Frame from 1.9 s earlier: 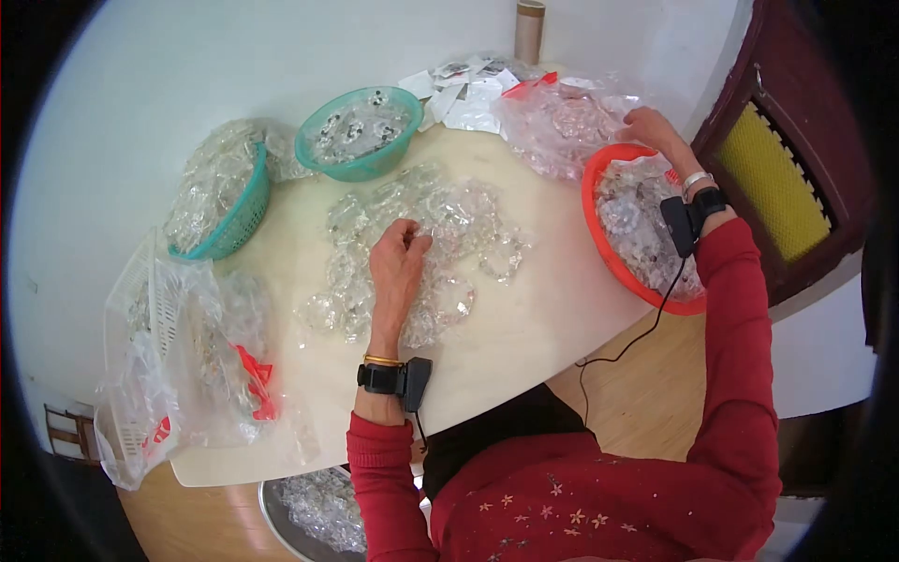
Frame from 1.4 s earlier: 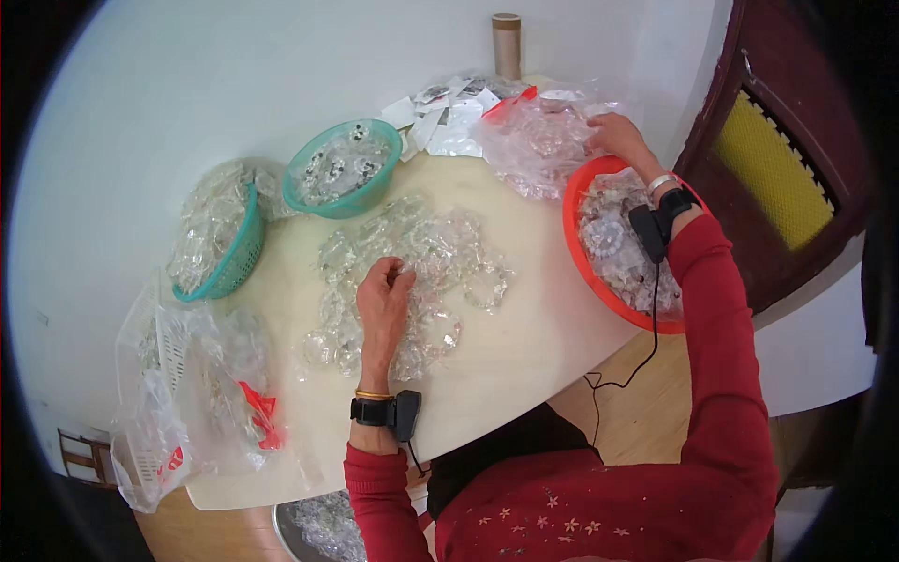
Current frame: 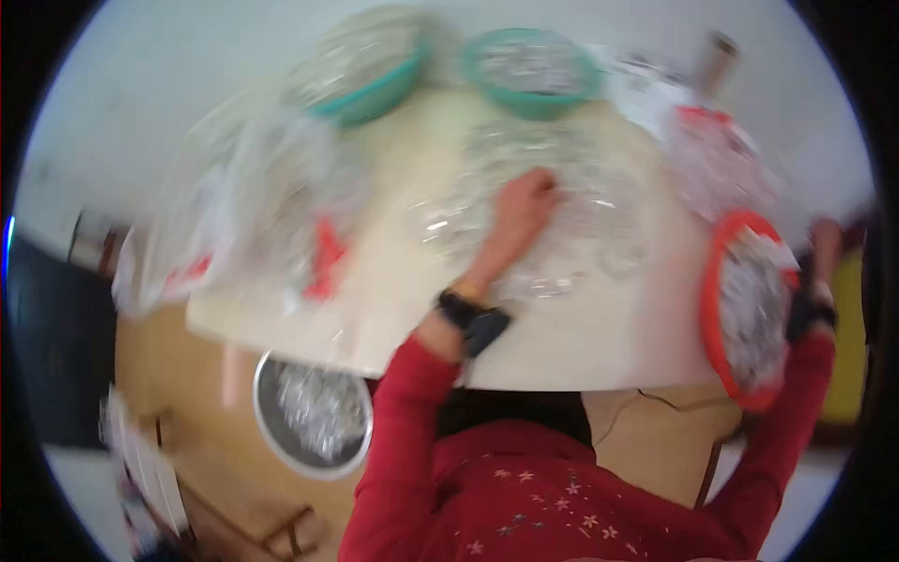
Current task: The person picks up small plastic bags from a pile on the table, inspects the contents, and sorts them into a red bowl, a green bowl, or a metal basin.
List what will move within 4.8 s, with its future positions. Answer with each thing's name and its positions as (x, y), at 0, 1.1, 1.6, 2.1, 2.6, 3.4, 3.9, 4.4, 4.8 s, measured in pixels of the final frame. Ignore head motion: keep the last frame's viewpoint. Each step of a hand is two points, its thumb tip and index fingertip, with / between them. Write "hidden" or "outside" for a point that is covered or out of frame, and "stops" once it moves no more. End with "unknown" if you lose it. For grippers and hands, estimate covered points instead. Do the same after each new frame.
left hand: (555, 195)/(547, 190) (452, 345)/(418, 303) (454, 344)/(419, 301) (456, 332)/(427, 291) (455, 326)/(433, 291) (427, 224)/(413, 212) (442, 174)/(438, 163) (291, 228)/(282, 203) (311, 226)/(305, 212)
right hand: (817, 220)/(819, 222) (531, 173)/(534, 145) unknown

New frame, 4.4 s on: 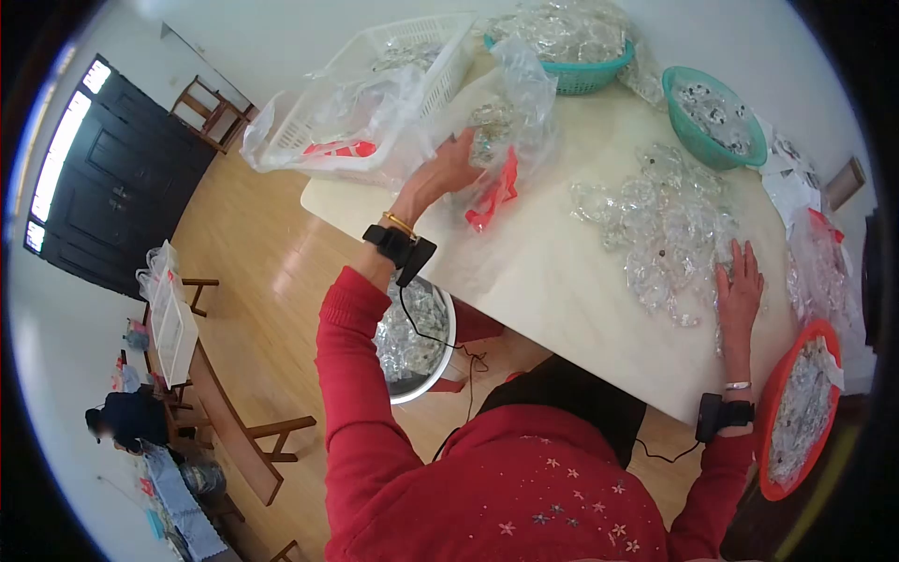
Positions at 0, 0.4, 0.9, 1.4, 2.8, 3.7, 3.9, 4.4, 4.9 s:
small bag with pale bead bracelet: hidden hidden hidden hidden hidden (690, 210) (730, 209) (748, 181) (547, 36)
left hand: (472, 155)/(471, 129) (491, 162)/(488, 147) (484, 147)/(483, 142) (443, 117)/(449, 103) (721, 242)/(736, 233) (682, 247)/(692, 226) (718, 219)/(718, 208) (743, 183)/(741, 170) (552, 51)/(547, 46)
right hand: (724, 268)/(738, 242) (723, 268)/(736, 243) (725, 269)/(738, 243) (723, 269)/(737, 243) (725, 271)/(740, 244) (738, 270)/(753, 247) stops

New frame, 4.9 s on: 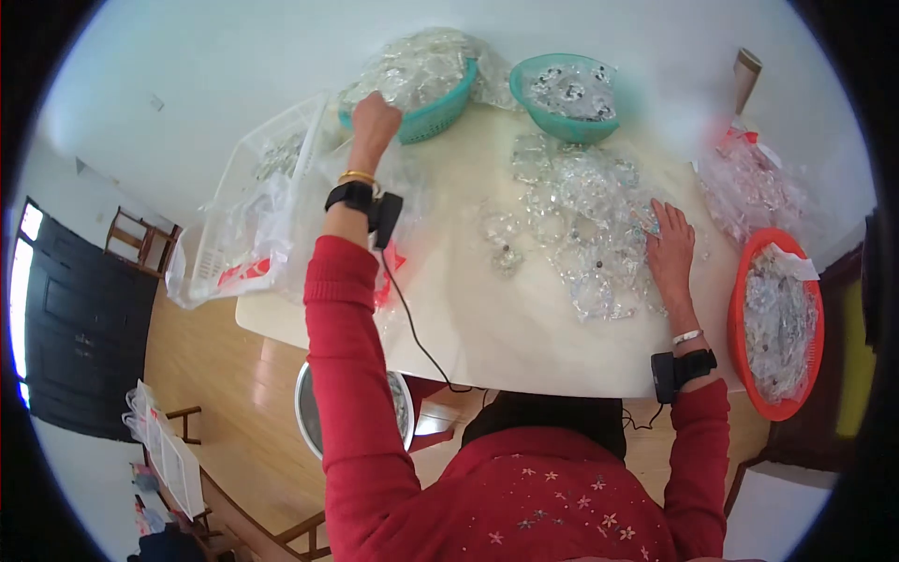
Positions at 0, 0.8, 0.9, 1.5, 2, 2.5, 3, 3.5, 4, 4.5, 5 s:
small bag with pale bead bracelet: (382, 96) (324, 114) (285, 127) (285, 150) hidden hidden hidden hidden hidden hidden hidden
bunch of bagged black and clear bracelets: hidden hidden hidden hidden (584, 95) (589, 94) (584, 76) (590, 96) (602, 83) (662, 205) (657, 223)
left hand: (390, 109)/(386, 105) (335, 121)/(337, 116) (301, 130)/(301, 125) (279, 152)/(281, 147) (578, 104)/(581, 81) (573, 85)/(580, 74) (565, 53)/(577, 42) (574, 84)/(581, 80) (583, 61)/(601, 53) (660, 169)/(681, 165) (629, 237)/(651, 215)

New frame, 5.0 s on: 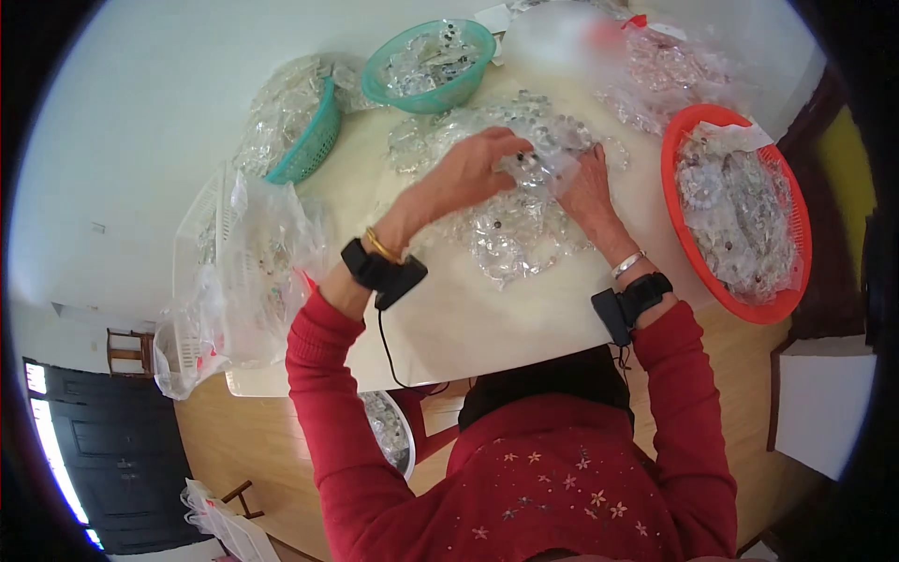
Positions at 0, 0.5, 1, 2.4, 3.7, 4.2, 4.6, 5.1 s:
small bag with black and clear bracelet: hidden (507, 243) (507, 243) (515, 245) (478, 230) hidden hidden hidden
left hand: (510, 187)/(526, 153) (505, 264)/(519, 234) (474, 233)/(488, 212) (513, 237)/(509, 225) (481, 209)/(475, 216) (371, 190)/(378, 182) (425, 230)/(414, 210) (408, 217)/(412, 218)
right hand: (554, 178)/(552, 147) (552, 172)/(552, 144) (561, 167)/(564, 151) (539, 232)/(543, 214) (557, 247)/(558, 251) (537, 285)/(536, 276) (500, 287)/(493, 270) (499, 258)/(494, 252)

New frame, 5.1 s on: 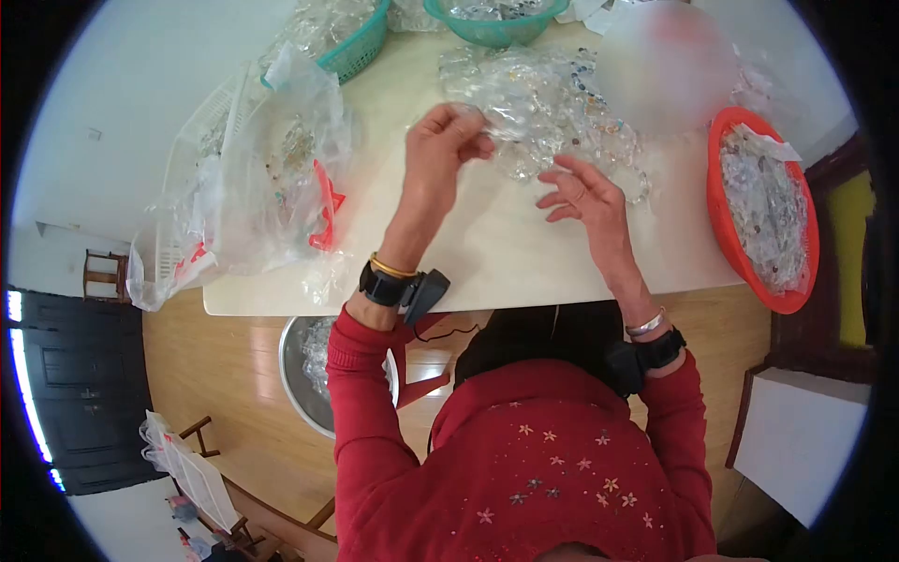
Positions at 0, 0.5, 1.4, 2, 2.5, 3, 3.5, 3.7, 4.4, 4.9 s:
small bag with clear bead bracelet: (506, 138) (539, 167) (560, 182) (526, 174) hidden hidden hidden hidden hidden hidden
small bag with greenish bracelet and dark bead: (443, 165) (443, 165) (443, 165) (443, 165) (443, 165) (450, 161) (456, 157) (461, 159) (464, 193) (476, 187)
left hand: (475, 116)/(477, 120) (507, 155)/(515, 171) (534, 183)/(535, 198) (478, 220)/(480, 210) (476, 219)/(478, 209) (481, 224)/(484, 215) (476, 221)/(480, 217) (462, 205)/(469, 203) (427, 191)/(433, 178) (459, 209)/(459, 205)
right hand: (560, 180)/(552, 175) (565, 165)/(555, 174) (587, 142)/(576, 164) (527, 157)/(542, 171) (390, 34)/(398, 30) (441, 175)/(427, 146) (464, 165)/(461, 147) (471, 143)/(467, 148) (471, 169)/(466, 165) (477, 149)/(472, 160)

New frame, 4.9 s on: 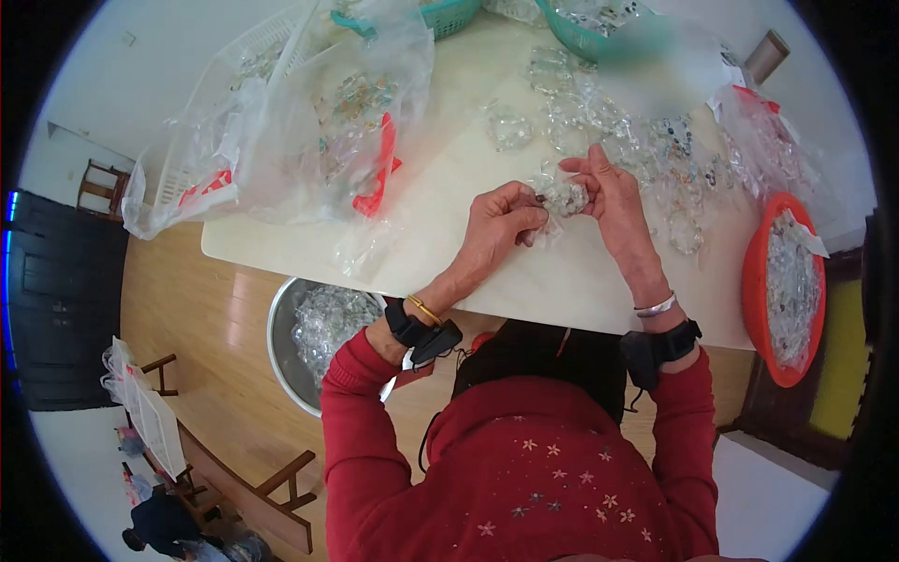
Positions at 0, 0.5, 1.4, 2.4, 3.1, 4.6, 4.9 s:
small bag with greenish bracelet and dark bead: (559, 197) (555, 205) (535, 185) hidden hidden hidden hidden
small bag with light bead bracelet: hidden hidden hidden hidden (637, 182) (607, 193) (618, 193)
left hand: (541, 214)/(542, 210) (547, 213)/(548, 210) (520, 194)/(527, 175) (528, 201)/(538, 192) (580, 206)/(584, 200) (591, 149)/(606, 146) (598, 150)/(617, 165)
right hand: (580, 160)/(566, 168) (561, 189)/(559, 193) (586, 167)/(568, 175) (625, 204)/(630, 170) (630, 200)/(647, 152) (642, 189)/(637, 169) (647, 190)/(649, 172)

